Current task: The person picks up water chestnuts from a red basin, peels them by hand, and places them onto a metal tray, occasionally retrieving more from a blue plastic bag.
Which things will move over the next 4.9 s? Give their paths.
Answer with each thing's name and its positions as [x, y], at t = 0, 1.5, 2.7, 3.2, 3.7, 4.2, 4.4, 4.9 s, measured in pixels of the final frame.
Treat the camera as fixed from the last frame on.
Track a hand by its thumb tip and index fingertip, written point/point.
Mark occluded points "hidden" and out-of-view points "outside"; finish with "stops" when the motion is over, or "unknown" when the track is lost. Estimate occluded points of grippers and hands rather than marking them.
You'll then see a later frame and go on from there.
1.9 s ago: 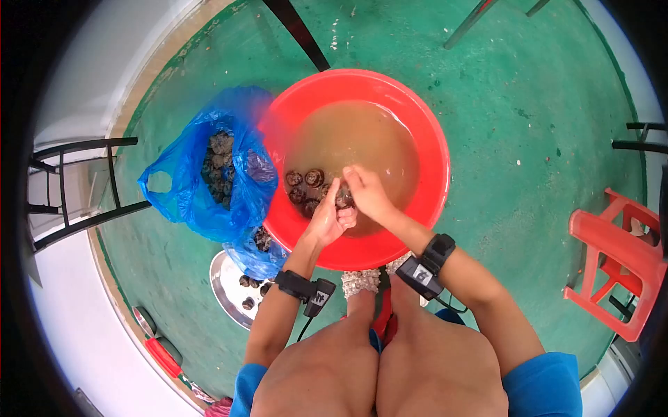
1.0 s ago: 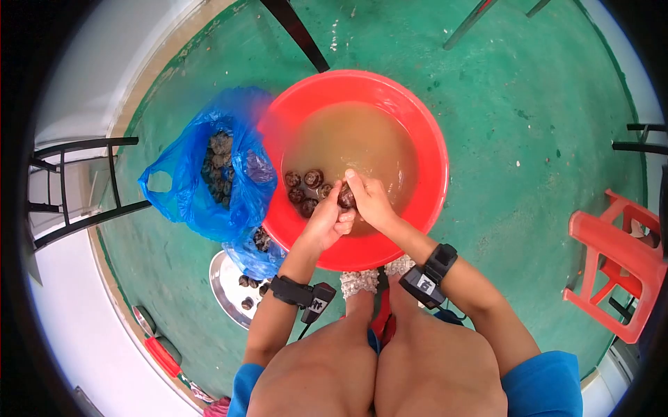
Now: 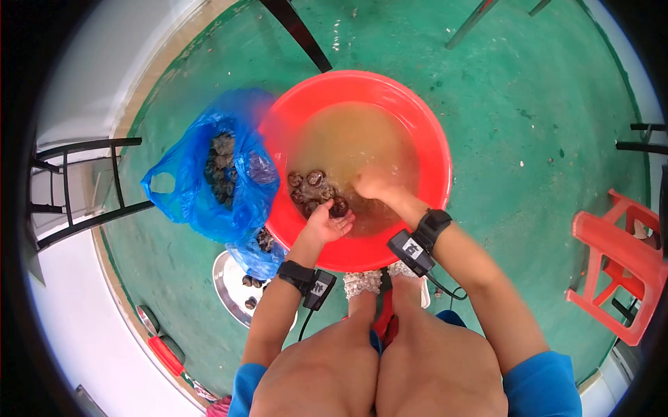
dark brown water chestnut: [338, 207] [340, 205] [335, 206] [348, 195] [348, 199] [324, 197] [328, 205] [329, 208]
left hand: [332, 199]/[344, 206] [333, 192]/[343, 196] [330, 200]/[335, 202] [337, 189]/[347, 192] [338, 184]/[353, 191] [314, 179]/[333, 194] [319, 191]/[334, 200] [323, 195]/[331, 199]
right hand: [358, 182]/[359, 179] [343, 195]/[342, 192] [390, 187]/[389, 183] [347, 202]/[352, 180] [353, 175]/[352, 187] [387, 179]/[391, 178] [340, 198]/[337, 206] [370, 207]/[373, 203]

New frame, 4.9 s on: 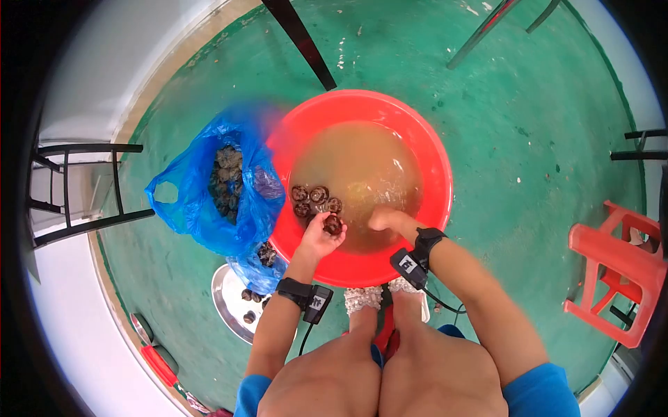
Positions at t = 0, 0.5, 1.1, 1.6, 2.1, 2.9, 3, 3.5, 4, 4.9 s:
dark brown water chestnut: [332, 224] [342, 218] [342, 221] [343, 220] [340, 225] [337, 222] [342, 215] [347, 218] [341, 220] [336, 225]
left hand: [326, 212]/[334, 216] [329, 201]/[346, 206] [326, 200]/[341, 197] [334, 201]/[348, 194] [333, 213]/[341, 214] [335, 224]/[340, 205] [330, 224]/[339, 200] [335, 195]/[335, 183] [327, 197]/[328, 187] [334, 216]/[336, 213]
right hand: [372, 224]/[374, 220] [342, 221]/[343, 199] [337, 215]/[336, 217] [346, 202]/[341, 214] [359, 200]/[358, 211] [341, 214]/[338, 213] [341, 219]/[341, 205] [342, 226]/[341, 207] [358, 190]/[355, 192] [359, 216]/[360, 220]

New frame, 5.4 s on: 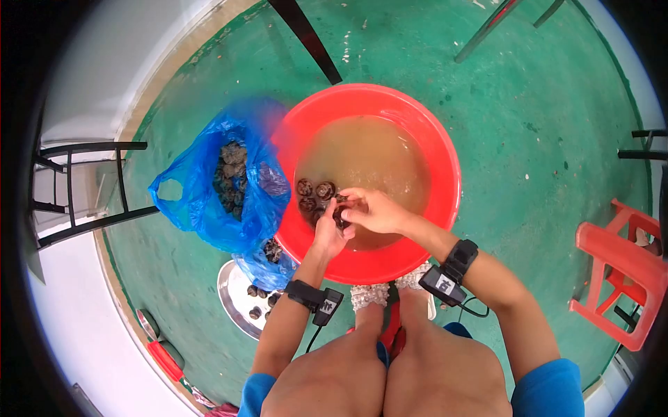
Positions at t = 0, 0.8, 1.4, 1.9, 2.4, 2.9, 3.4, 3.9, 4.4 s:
dark brown water chestnut: [341, 217] [352, 223] [355, 222] [338, 223] [335, 222] [335, 221] [340, 222] [349, 228] [350, 229]
left hand: [332, 197]/[349, 206] [342, 198]/[341, 185] [342, 196]/[335, 179] [332, 205]/[339, 212] [334, 211]/[338, 208] [312, 194]/[333, 190] [310, 184]/[342, 178] [318, 185]/[353, 190] [321, 192]/[358, 195]
right hand: [348, 212]/[347, 197] [352, 208]/[348, 205] [353, 206]/[349, 205] [375, 214]/[379, 212] [394, 209]/[396, 205] [342, 224]/[342, 207] [335, 225]/[343, 216] [337, 229]/[347, 217] [364, 199]/[361, 207]

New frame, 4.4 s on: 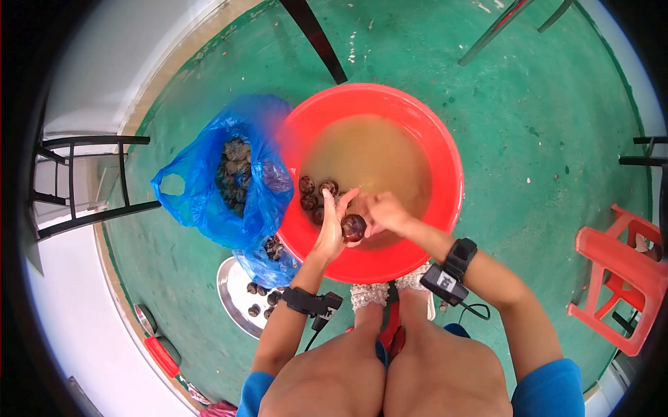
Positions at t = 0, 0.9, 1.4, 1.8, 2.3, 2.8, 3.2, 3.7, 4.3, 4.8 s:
dark brown water chestnut: [353, 227] [366, 211] [363, 212] [363, 216] [359, 215] [360, 215] [366, 213] [357, 209] [367, 219] [355, 211]
left hand: [325, 189]/[361, 194] [354, 200]/[377, 218] [364, 205]/[371, 212] [355, 203]/[367, 210] [350, 197]/[362, 212] [350, 198]/[361, 214] [351, 196]/[363, 214] [346, 194]/[362, 205] [357, 188]/[374, 200] [347, 192]/[365, 203]
right hand: [367, 198]/[364, 206] [359, 224]/[364, 202] [361, 225]/[357, 201] [357, 227]/[356, 200] [360, 226]/[369, 202] [352, 219]/[360, 204] [363, 206]/[364, 206] [361, 214]/[366, 195] [371, 210]/[373, 220] [367, 227]/[377, 227]

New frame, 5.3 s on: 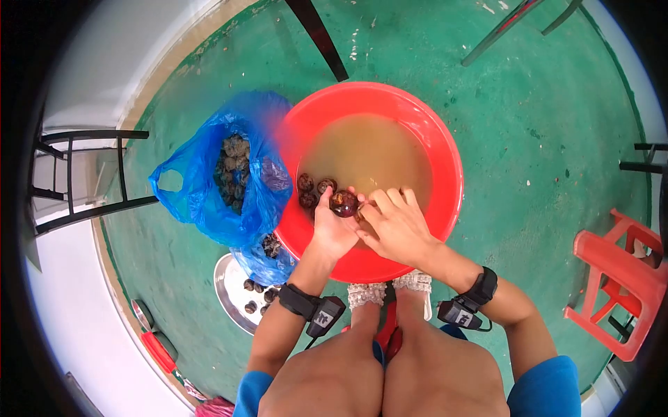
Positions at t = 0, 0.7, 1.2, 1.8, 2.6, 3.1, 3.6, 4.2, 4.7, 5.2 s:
dark brown water chestnut: [343, 203] [351, 205] [355, 208] [356, 226] [352, 206] [344, 199] [325, 202] [356, 204] [375, 214] [385, 219]
left hand: [331, 187]/[352, 191] [338, 181]/[363, 202] [343, 184]/[366, 200] [347, 186]/[364, 221] [342, 183]/[367, 202] [328, 188]/[357, 189] [309, 190]/[332, 189] [332, 184]/[366, 210] [252, 251]/[256, 257] [253, 238]/[254, 237]
right hand: [366, 227]/[371, 215] [357, 224]/[360, 218] [359, 224]/[381, 218] [360, 214]/[367, 216] [387, 204]/[373, 183] [379, 213]/[375, 165] [366, 223]/[363, 174] [350, 217]/[346, 186] [393, 193]/[397, 174] [377, 215]/[384, 206]

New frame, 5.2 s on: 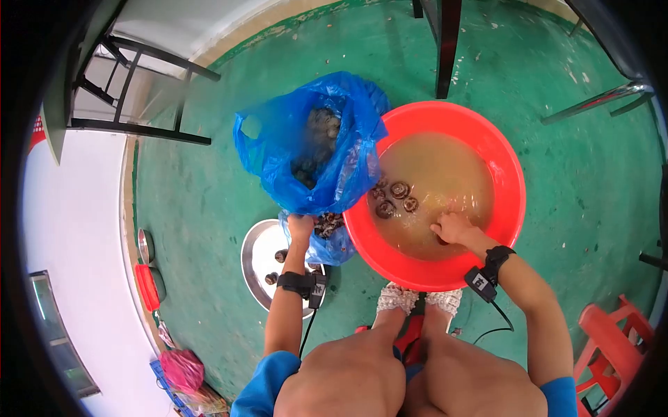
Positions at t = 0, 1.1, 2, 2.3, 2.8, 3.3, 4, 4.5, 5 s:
dark brown water chestnut: [443, 237] hidden [436, 214] [444, 219] [410, 207] [426, 210] [433, 219] [432, 220] [423, 219]
left hand: [309, 212]/[310, 212] [390, 194]/[404, 198] [440, 215]/[438, 197] [441, 209]/[449, 200] [402, 199]/[424, 209] [415, 207]/[423, 215] [430, 200]/[438, 221] [428, 202]/[438, 221] [419, 208]/[428, 223]
right hand: [438, 231]/[444, 224] [435, 258]/[441, 239] [449, 199]/[437, 203] [457, 205]/[447, 211] [471, 206]/[471, 203] [427, 203]/[434, 189] [437, 210]/[437, 211] [436, 215]/[429, 213] [467, 201]/[471, 208]

